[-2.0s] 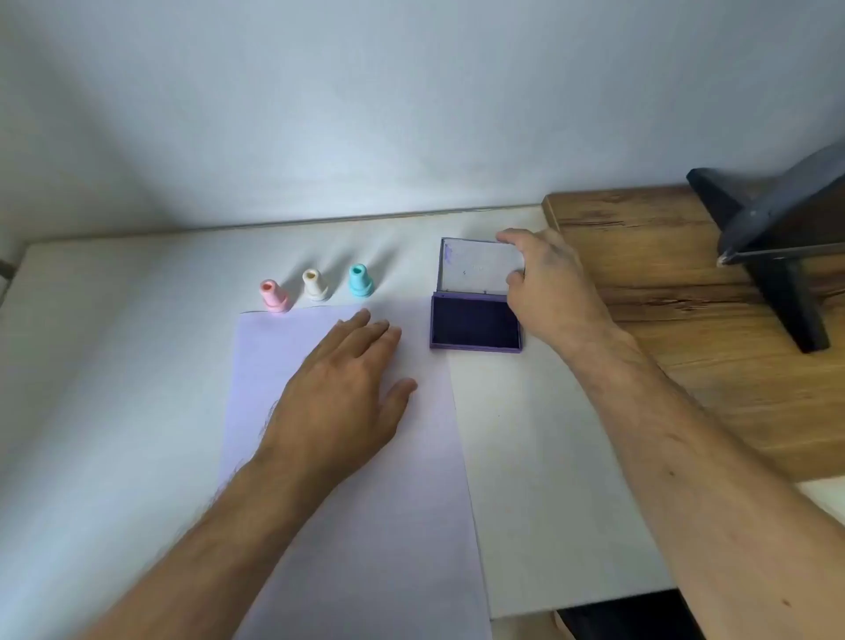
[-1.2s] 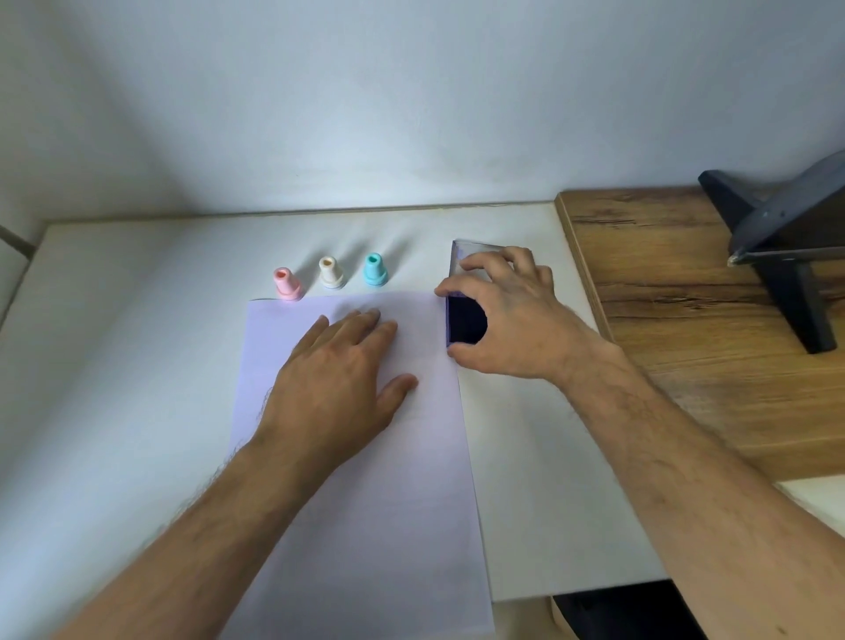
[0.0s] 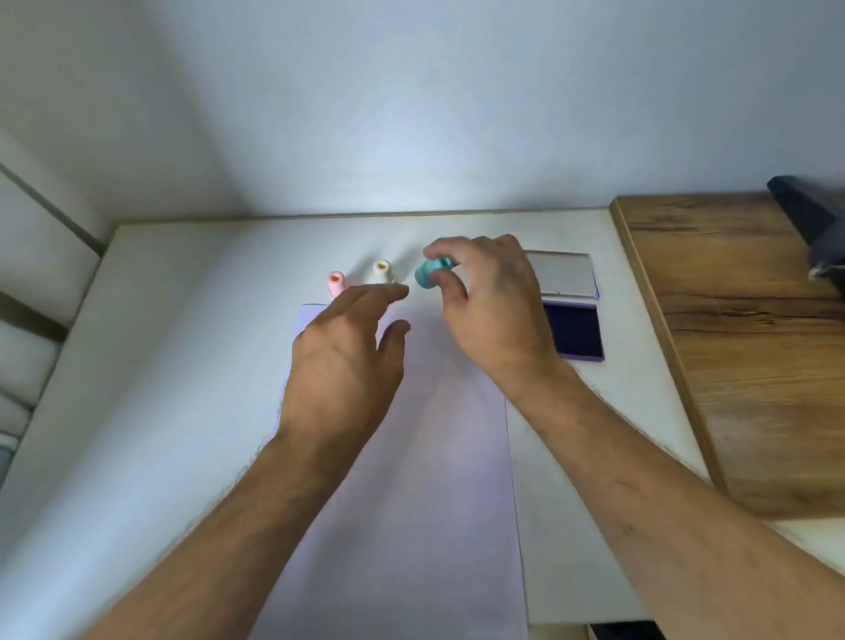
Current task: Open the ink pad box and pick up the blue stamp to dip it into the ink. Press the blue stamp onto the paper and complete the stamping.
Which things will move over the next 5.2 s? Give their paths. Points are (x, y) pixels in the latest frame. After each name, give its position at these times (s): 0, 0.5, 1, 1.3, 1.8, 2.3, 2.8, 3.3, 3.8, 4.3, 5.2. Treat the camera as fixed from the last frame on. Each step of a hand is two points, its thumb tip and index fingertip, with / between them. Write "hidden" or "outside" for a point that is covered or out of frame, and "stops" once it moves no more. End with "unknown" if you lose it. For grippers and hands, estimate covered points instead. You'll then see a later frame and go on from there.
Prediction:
blue stamp: (434, 271) (398, 285) (400, 293) (387, 307) (394, 335) (385, 314) (503, 303) (544, 314) (530, 323) (528, 323) (338, 319)
blue stamp cap: (424, 276) (385, 286) (299, 302) (273, 337) (283, 343) stops
left hand: (399, 323)/(402, 285) (401, 304)/(385, 266) (320, 308)/(299, 282) (292, 344)/(277, 323) (283, 351)/(279, 326) (352, 332)/(349, 281) (429, 366)/(440, 323) (435, 359)/(442, 320) (407, 364)/(391, 313) (399, 372)/(382, 324) (325, 382)/(301, 357)
right hand: (444, 273)/(430, 253) (409, 276)/(400, 286) (411, 300)/(403, 281) (397, 318)/(394, 297) (405, 340)/(395, 318) (394, 327)/(385, 300) (514, 296)/(513, 291) (551, 299)/(543, 286) (542, 309)/(539, 310) (526, 320)/(534, 307) (354, 307)/(355, 301)

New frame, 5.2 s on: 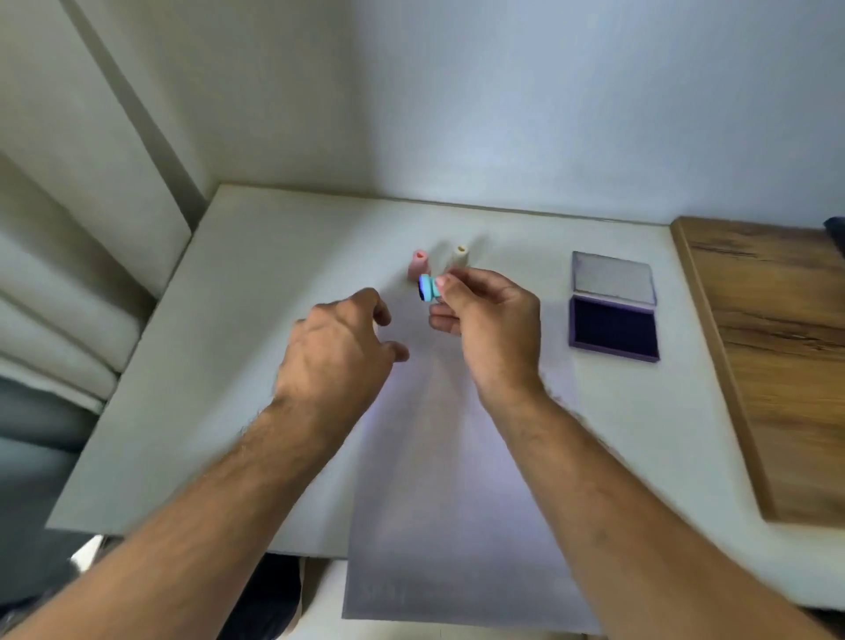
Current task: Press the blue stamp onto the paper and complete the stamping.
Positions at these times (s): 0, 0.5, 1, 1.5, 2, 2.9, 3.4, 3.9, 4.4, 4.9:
blue stamp: (430, 288) (410, 296) (399, 296) (397, 295) (394, 297) (393, 298) (448, 319) (436, 307) (453, 290) (444, 284)
blue stamp cap: (365, 305) (365, 305) (365, 305) (365, 305) (365, 305) (365, 305) (365, 307) (365, 309) (381, 298) (414, 256)
left hand: (404, 345)/(384, 320) (403, 359)/(387, 337) (401, 357)/(390, 332) (401, 356)/(391, 336) (394, 371)/(385, 342) (397, 369)/(379, 344) (353, 316)/(382, 303) (367, 321)/(366, 281) (393, 299)/(383, 288) (408, 248)/(414, 255)
right hand: (443, 280)/(443, 275) (419, 285)/(422, 279) (393, 289)/(403, 269) (388, 293)/(399, 274) (394, 292)/(394, 284) (395, 300)/(391, 285) (452, 323)/(459, 313) (445, 317)/(442, 311) (459, 299)/(458, 293) (448, 301)/(450, 274)

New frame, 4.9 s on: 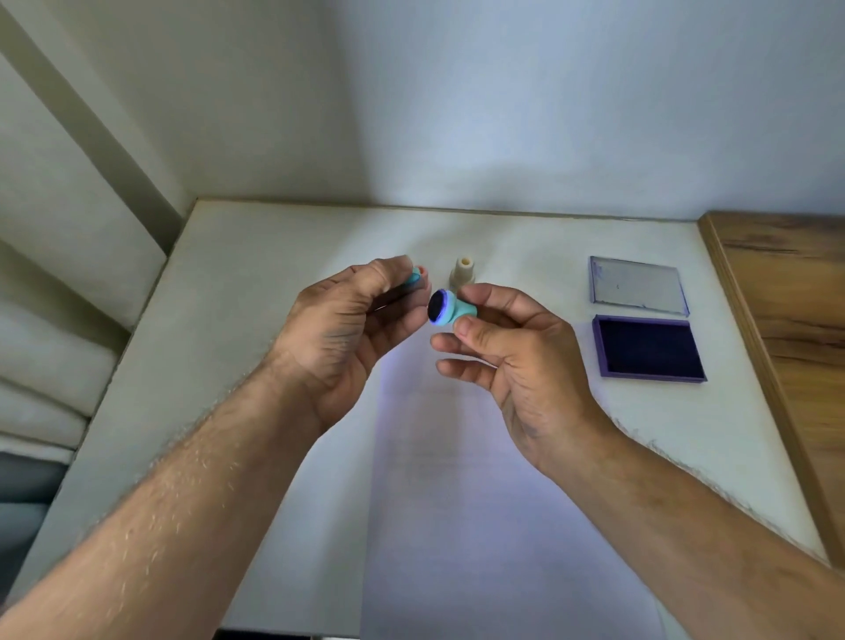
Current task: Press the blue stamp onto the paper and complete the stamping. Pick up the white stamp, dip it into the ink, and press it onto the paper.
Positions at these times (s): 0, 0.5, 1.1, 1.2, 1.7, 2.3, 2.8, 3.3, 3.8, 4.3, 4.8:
blue stamp: (449, 309) (452, 298) (460, 299) (456, 301) (457, 304) (467, 278) (528, 281) stops
blue stamp cap: (413, 277) (439, 278) (438, 295) (434, 298) (441, 301) (454, 273) (519, 289) stops
white stamp: (462, 272) (462, 272) (462, 272) (462, 272) (462, 272) (462, 272) (462, 272) (462, 273) (448, 280) (449, 303) (443, 307)
white stamp cap: (460, 284) (460, 284) (460, 284) (460, 284) (460, 284) (460, 284) (460, 284) (448, 283) (434, 282) (437, 301) (412, 303)
left hand: (406, 268)/(413, 276) (421, 283)/(434, 268) (430, 303)/(441, 282) (427, 309)/(436, 287) (436, 320)/(443, 284) (460, 299)/(442, 250) (437, 295)/(436, 263) (429, 295)/(429, 260) (442, 318)/(435, 254) (437, 320)/(445, 274) (413, 320)/(414, 289)
right hand: (455, 328)/(455, 298) (455, 316)/(458, 283) (460, 313)/(466, 278) (459, 314)/(462, 276) (470, 298)/(457, 308) (483, 279)/(468, 279) (531, 273)/(533, 243) (481, 272)/(460, 257) (456, 275)/(463, 266) (462, 302)/(447, 309) (456, 315)/(455, 301)

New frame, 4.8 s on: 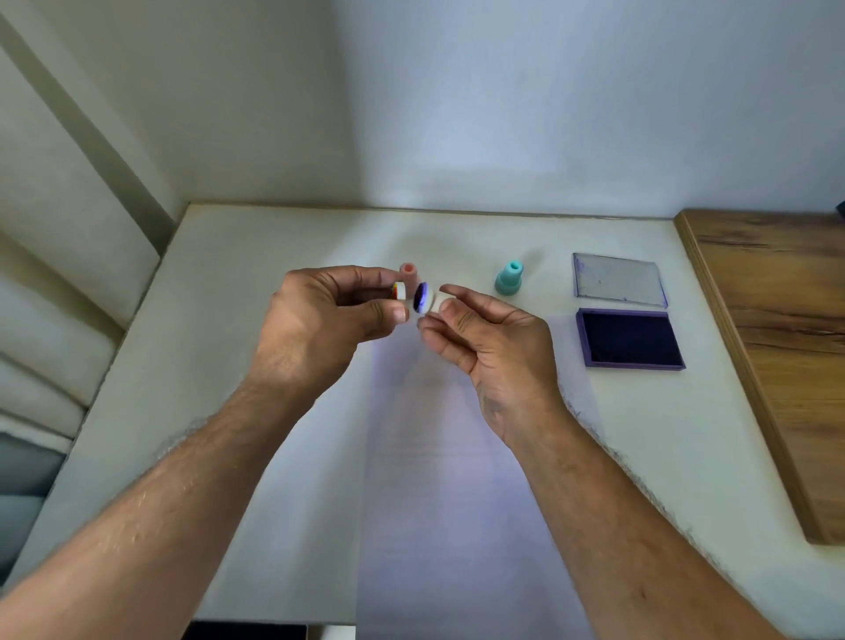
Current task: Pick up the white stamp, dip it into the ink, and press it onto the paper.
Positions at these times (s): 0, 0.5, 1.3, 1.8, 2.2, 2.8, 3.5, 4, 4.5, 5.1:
white stamp: (430, 300) (451, 297) (453, 303) (513, 304) (632, 320) (615, 331) (617, 328) (462, 305) (405, 294) (392, 319)
white stamp cap: (400, 296) (359, 319) (359, 332) (359, 332) (359, 332) (359, 332) hidden hidden hidden hidden
left hand: (401, 311)/(402, 281) (363, 317)/(368, 293) (350, 325)/(357, 292) (433, 324)/(470, 282) (466, 332)/(501, 292) (457, 330)/(484, 300) (413, 353)/(436, 322) (382, 353)/(373, 355) (388, 364)/(370, 354) (388, 368)/(378, 341)
right hand: (443, 306)/(441, 293) (463, 304)/(463, 294) (458, 319)/(449, 292) (514, 309)/(516, 292) (618, 308)/(622, 294) (597, 317)/(622, 328) (604, 321)/(609, 303) (482, 304)/(477, 279) (433, 291)/(424, 278) (399, 308)/(401, 275)

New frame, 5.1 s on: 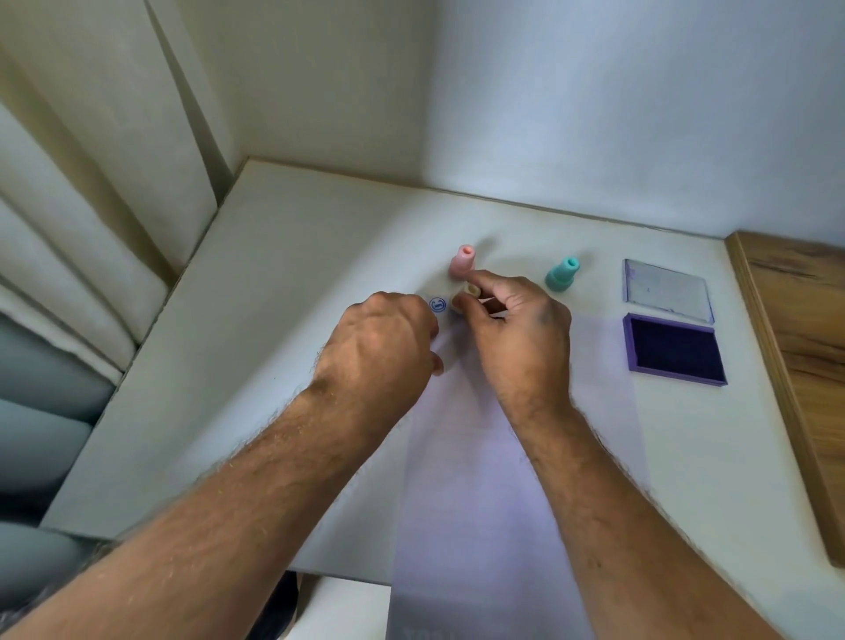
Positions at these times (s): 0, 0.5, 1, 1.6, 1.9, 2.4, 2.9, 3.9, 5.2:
white stamp: (467, 296) (465, 297) (468, 294) (472, 289) (475, 287) (522, 320) (489, 306) (513, 291) (518, 294)
white stamp cap: hidden hidden hidden hidden hidden (417, 305) (412, 309) hidden (489, 288)
left hand: (441, 346)/(432, 319) (442, 348)/(430, 323) (441, 352)/(429, 327) (442, 350)/(429, 321) (435, 335)/(434, 319) (414, 310)/(422, 287) (415, 299)/(417, 297) (477, 260)/(474, 263) (486, 291)/(498, 282)
right hand: (461, 289)/(466, 257) (457, 277)/(453, 266) (471, 289)/(463, 284) (466, 304)/(466, 296) (475, 288)/(479, 273) (532, 331)/(529, 324) (501, 315)/(494, 309) (509, 313)/(511, 290) (510, 309)/(522, 282)

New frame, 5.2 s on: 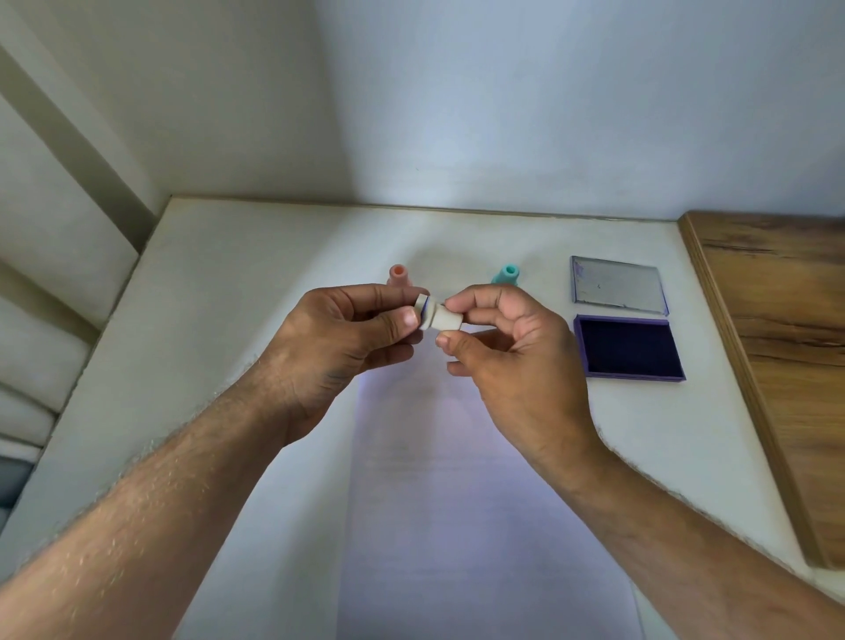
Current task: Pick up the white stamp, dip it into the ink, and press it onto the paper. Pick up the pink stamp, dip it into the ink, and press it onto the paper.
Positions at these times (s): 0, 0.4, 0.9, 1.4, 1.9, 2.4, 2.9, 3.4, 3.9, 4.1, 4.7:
white stamp: (444, 317) (441, 318) (442, 319) (438, 312) (456, 304) (461, 281) hidden hidden hidden hidden (457, 282)
white stamp cap: (421, 310) (420, 314) (425, 314) (424, 308) (442, 302) (456, 289) hidden hidden hidden hidden hidden
pink stamp: (397, 276) (397, 276) (397, 276) (397, 276) (397, 276) (397, 276) (397, 276) (397, 271) (398, 268) (400, 273) (388, 302)
left hand: (409, 318)/(425, 305) (414, 323)/(425, 305) (419, 331)/(429, 299) (422, 327)/(424, 288) (381, 294)/(399, 260) (384, 289)/(387, 255) (368, 292)/(378, 254) (369, 296)/(367, 251) (394, 288)/(387, 245) (397, 290)/(386, 251) (374, 317)/(369, 296)
right hand: (438, 333)/(445, 304) (446, 333)/(446, 297) (451, 324)/(443, 315) (453, 318)/(438, 312) (470, 302)/(470, 285) (473, 273)/(464, 233) (421, 285)/(396, 248) (407, 261)/(403, 241) (417, 263)/(403, 275) (415, 277)/(403, 276) (403, 302)/(395, 291)

